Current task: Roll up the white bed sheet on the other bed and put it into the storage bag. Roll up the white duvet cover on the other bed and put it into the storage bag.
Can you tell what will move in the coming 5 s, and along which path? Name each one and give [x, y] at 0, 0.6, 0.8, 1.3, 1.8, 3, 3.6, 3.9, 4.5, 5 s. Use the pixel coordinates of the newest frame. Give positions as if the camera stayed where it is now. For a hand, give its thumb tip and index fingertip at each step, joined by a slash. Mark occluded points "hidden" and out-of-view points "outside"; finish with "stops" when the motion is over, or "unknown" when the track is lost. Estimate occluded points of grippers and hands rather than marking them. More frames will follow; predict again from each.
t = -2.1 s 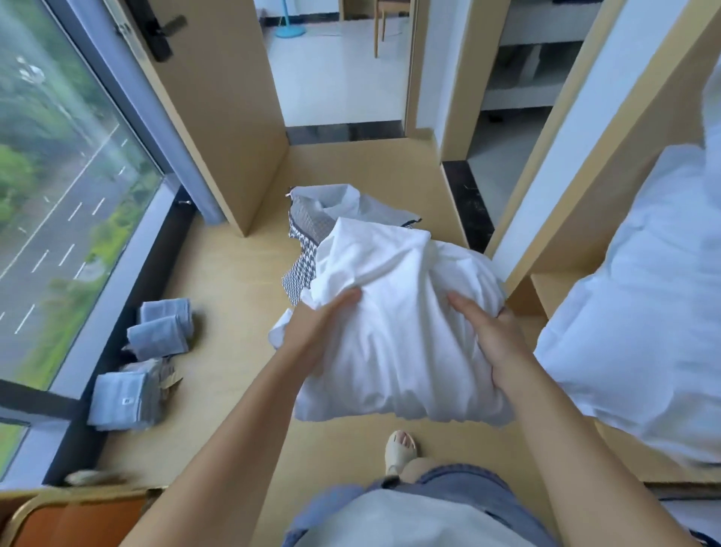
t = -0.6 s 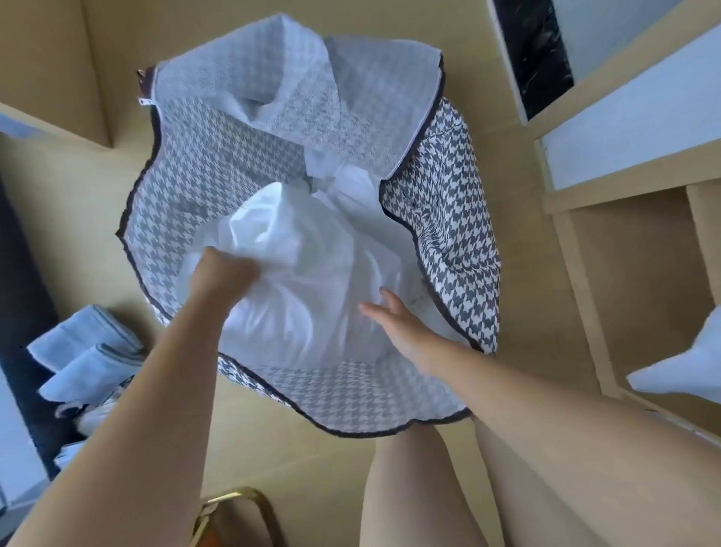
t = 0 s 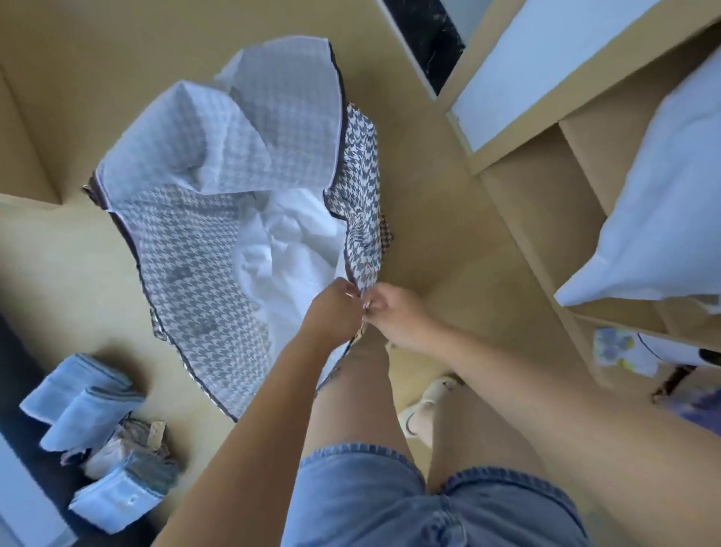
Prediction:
houndstooth storage bag: [248, 220] [516, 517] [516, 517] hidden hidden hidden hidden hidden hidden hidden
left hand: [347, 299]/[353, 289] outside outside outside outside outside outside outside outside outside
right hand: [362, 307]/[359, 300] outside outside outside outside outside outside outside outside outside

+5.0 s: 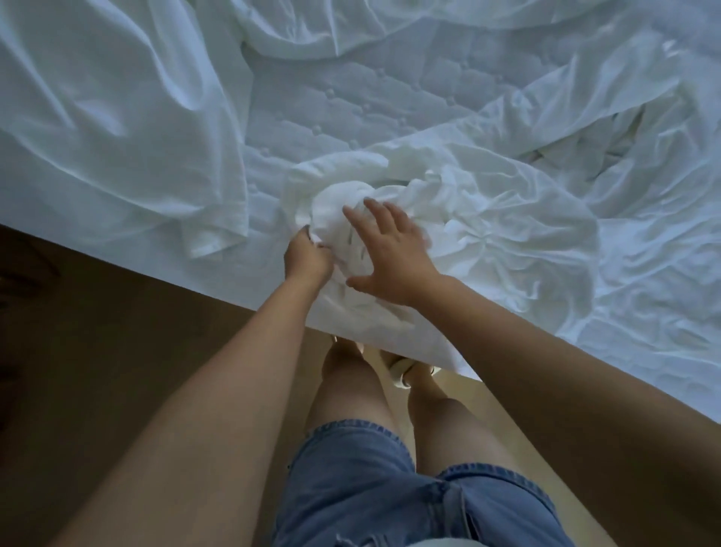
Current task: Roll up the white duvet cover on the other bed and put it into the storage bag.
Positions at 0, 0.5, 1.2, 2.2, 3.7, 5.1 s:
white bed sheet: [496, 226] [530, 212] [560, 227] [479, 237] [498, 203] [516, 204]
left hand: [324, 247]/[319, 226] [439, 289]/[421, 142] [587, 343]/[610, 312] [531, 228]/[543, 219] [588, 216]/[661, 180] [686, 123]/[654, 103]
right hand: [347, 275]/[345, 201] [463, 192]/[456, 185] [546, 348]/[629, 258] [503, 263]/[512, 234] [609, 222]/[670, 175] [632, 205]/[689, 171]

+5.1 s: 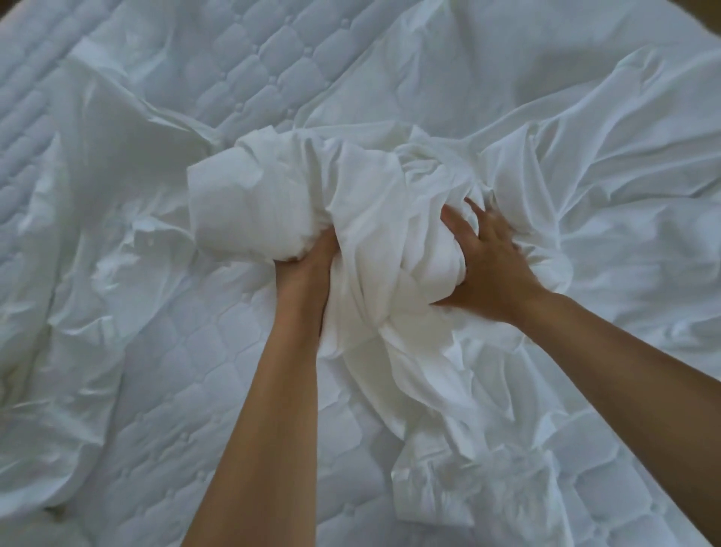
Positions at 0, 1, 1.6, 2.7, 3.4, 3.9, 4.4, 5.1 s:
white bed sheet: [422, 248] [553, 209] [499, 187] [513, 220] [526, 261] [495, 265] [502, 252] [645, 241]
left hand: [339, 225]/[311, 221] [586, 229]/[490, 165] [525, 164]/[491, 125] [532, 167]/[486, 136] [525, 216]/[508, 230] [343, 200]/[282, 196] [412, 155]/[400, 158] [666, 290]/[633, 219]
right hand: [419, 303]/[434, 203] [534, 145]/[534, 147] [524, 102]/[522, 128] [520, 150]/[566, 127] [520, 272]/[512, 166] [429, 269]/[427, 176] [414, 250]/[437, 153] [692, 116]/[678, 62]

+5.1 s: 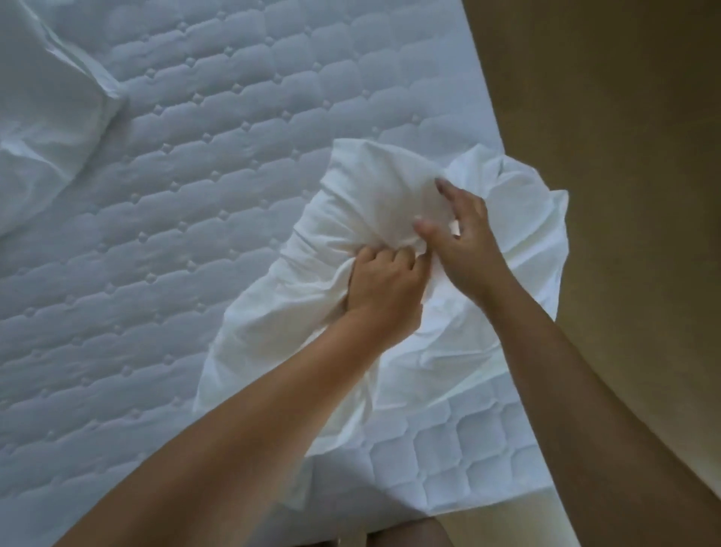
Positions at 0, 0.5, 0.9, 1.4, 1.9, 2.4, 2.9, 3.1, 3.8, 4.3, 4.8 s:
white bed sheet: [389, 288] [403, 293] [399, 283] [404, 280] [408, 280] [365, 297] [296, 314] [304, 303] [285, 298] [289, 295] [285, 288]
left hand: [398, 326]/[399, 271] [424, 254]/[416, 205] [446, 268]/[450, 215] [448, 272]/[451, 220] [449, 272]/[455, 221] [389, 259]/[371, 200] [307, 169]/[272, 123] [345, 169]/[351, 133] [237, 272]/[244, 249] [227, 313]/[182, 306] [236, 257]/[246, 265]
right hand: [416, 213]/[431, 175] [445, 234]/[436, 214] [526, 212]/[536, 233] [543, 251]/[571, 283] [544, 250]/[540, 244] [424, 241]/[398, 220] [287, 275]/[277, 245] [272, 264]/[268, 246] [249, 319]/[251, 205] [241, 299]/[225, 212] [257, 274]/[259, 190]

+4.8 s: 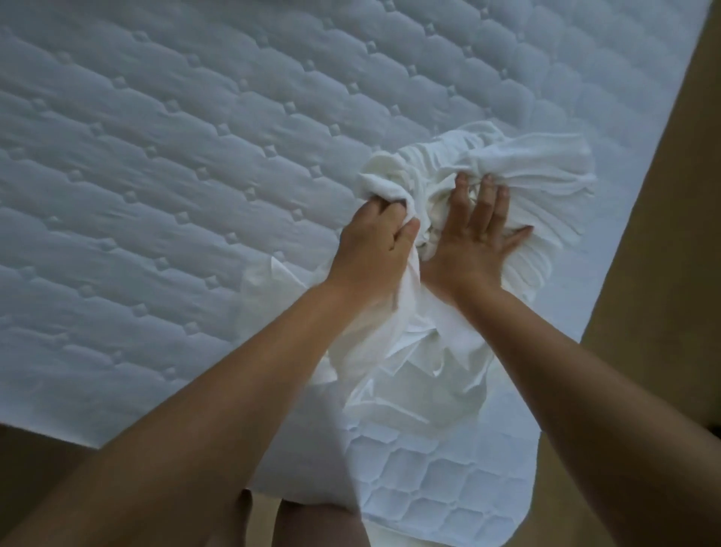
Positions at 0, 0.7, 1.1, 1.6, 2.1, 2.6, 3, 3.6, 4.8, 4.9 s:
white bed sheet: [422, 271] [471, 264] [460, 262] [509, 269] [530, 268] [520, 249] [529, 251] [513, 261] [510, 201] [538, 192]
left hand: [414, 216]/[403, 225] [488, 218]/[481, 214] [415, 325]/[377, 247] [508, 227]/[531, 218] [571, 241]/[553, 236] [454, 289]/[507, 202] [549, 247]/[573, 216] [548, 266]/[565, 234] [579, 284]/[601, 191] [553, 255]/[566, 214]
right hand: [406, 239]/[464, 171] [418, 234]/[482, 182] [409, 226]/[457, 185] [484, 236]/[520, 186] [495, 248]/[551, 222] [485, 220]/[527, 198] [527, 233]/[556, 229] [490, 364]/[489, 369] [542, 144]/[531, 151] [540, 144]/[534, 155]

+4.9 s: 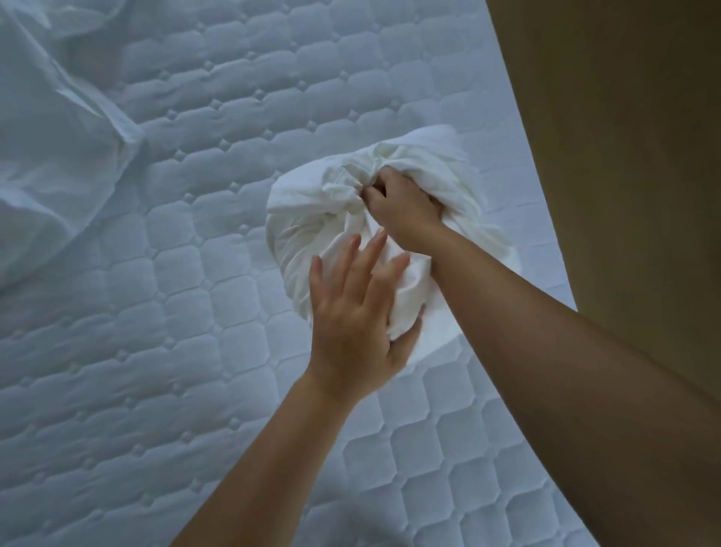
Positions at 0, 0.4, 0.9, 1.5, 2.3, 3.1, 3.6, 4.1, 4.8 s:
white bed sheet: [383, 237] [383, 205] [369, 157] [361, 126] [360, 138] [368, 378] outside [355, 544] outside
left hand: [423, 301]/[405, 257] [389, 161]/[377, 167] [289, 87]/[285, 102] [355, 50]/[289, 48] [327, 66]/[303, 81] [327, 347]/[314, 324] [319, 521]/[245, 444] [301, 526]/[284, 459] outside
right hand: [363, 183]/[367, 193] [382, 171]/[378, 181] [337, 102]/[365, 73] [338, 21]/[384, 16] [375, 71]/[411, 54] [391, 321]/[426, 298] [412, 542]/[441, 473] [411, 524]/[439, 458] outside

